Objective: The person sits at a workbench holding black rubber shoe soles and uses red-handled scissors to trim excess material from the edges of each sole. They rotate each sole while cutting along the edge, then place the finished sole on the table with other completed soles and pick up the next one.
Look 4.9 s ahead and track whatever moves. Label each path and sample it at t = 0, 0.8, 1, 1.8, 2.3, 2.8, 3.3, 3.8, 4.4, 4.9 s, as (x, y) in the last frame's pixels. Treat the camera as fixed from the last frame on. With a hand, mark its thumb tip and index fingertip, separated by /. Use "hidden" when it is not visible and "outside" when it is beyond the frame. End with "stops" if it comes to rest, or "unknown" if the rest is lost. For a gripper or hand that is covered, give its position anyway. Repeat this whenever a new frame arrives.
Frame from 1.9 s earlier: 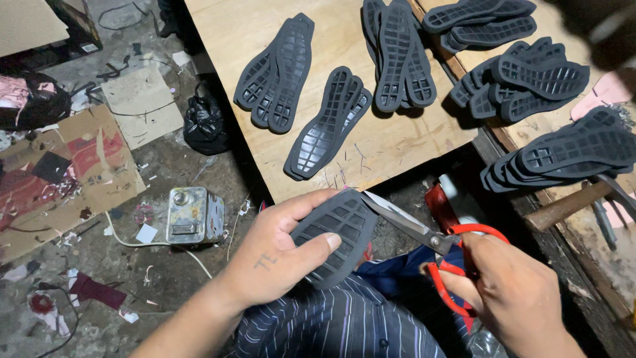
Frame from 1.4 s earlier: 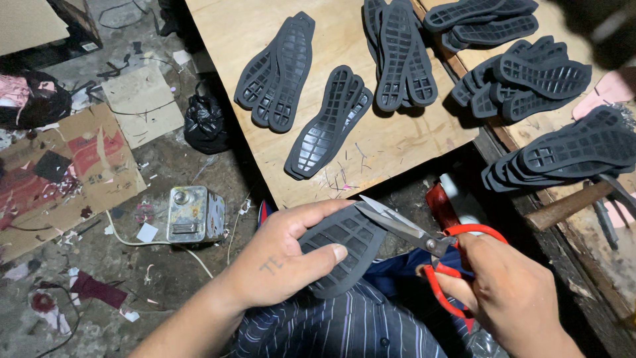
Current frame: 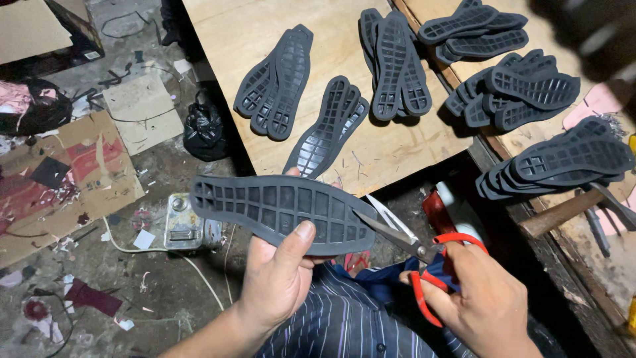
red-handled scissors: (422, 252) (420, 255) (421, 255) (418, 253) (415, 253) (414, 252) (412, 251) (411, 251) (421, 262) (407, 255)
black rubber shoe sole: (284, 211) (296, 214) (298, 216) (310, 223) (315, 225) (316, 229) (319, 232) (322, 235) (318, 222) (312, 217)
left hand: (305, 225)/(300, 176) (313, 228)/(322, 191) (315, 231)/(324, 192) (329, 245)/(337, 214) (334, 250)/(342, 209) (337, 256)/(328, 195) (341, 260)/(341, 204) (342, 266)/(342, 205) (319, 219)/(328, 194) (319, 220)/(328, 196)
right hand: (405, 280)/(441, 246) (409, 289)/(441, 257) (406, 288)/(442, 262) (406, 287)/(441, 261) (406, 286)/(439, 262) (407, 282)/(437, 255) (407, 282)/(435, 255) (407, 282)/(437, 260) (396, 292)/(408, 260) (399, 286)/(424, 253)

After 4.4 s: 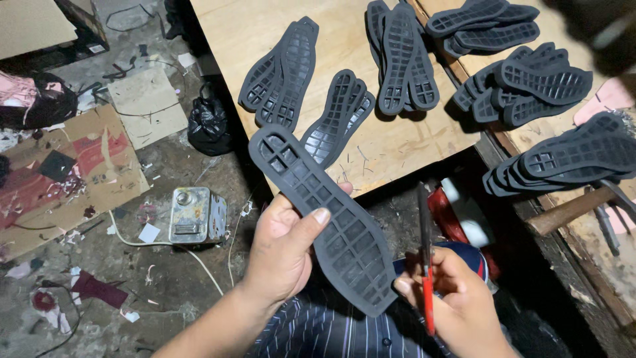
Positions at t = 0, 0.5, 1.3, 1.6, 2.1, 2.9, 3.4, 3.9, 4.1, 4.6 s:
red-handled scissors: (426, 259) (412, 251) (408, 251) (407, 252) (409, 253) (406, 247) (406, 245) (404, 244) (403, 245) (412, 243)
black rubber shoe sole: (323, 217) (317, 212) (322, 215) (326, 218) (328, 209) (341, 220) (346, 225) (351, 230) (351, 230) (361, 237)
left hand: (324, 214)/(334, 189) (324, 215)/(333, 191) (329, 223)/(335, 200) (335, 229)/(339, 206) (327, 215)/(351, 202) (345, 232)/(365, 220) (353, 241)/(370, 230) (361, 250)/(380, 245) (360, 250)/(378, 245) (367, 259)/(387, 255)
right hand: (401, 288)/(413, 256) (404, 282)/(430, 250) (401, 285)/(430, 256) (398, 284)/(426, 255) (393, 284)/(421, 251) (394, 278)/(422, 252) (392, 275)/(424, 251) (391, 273)/(424, 249) (390, 277)/(421, 250) (399, 272)/(429, 248)

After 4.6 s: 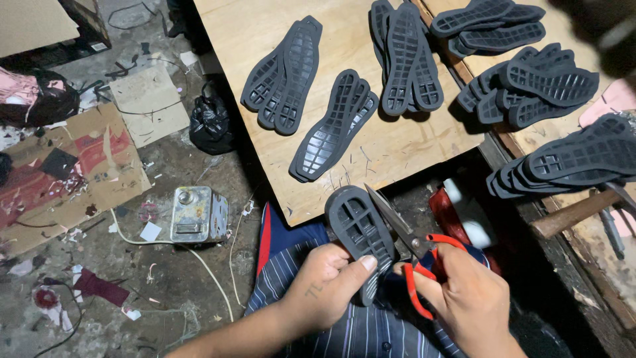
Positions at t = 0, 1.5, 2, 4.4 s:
red-handled scissors: (415, 246) (438, 246) (464, 251) hidden
black rubber shoe sole: (364, 239) (344, 239) (313, 247) (298, 80)
left hand: (370, 261)/(390, 257) (334, 219)/(357, 223) (308, 181)/(331, 196) (507, 262)/(522, 248)
right hand: (402, 274)/(432, 250) (415, 271)/(444, 245) (446, 268)/(471, 265) (444, 247)/(464, 254)

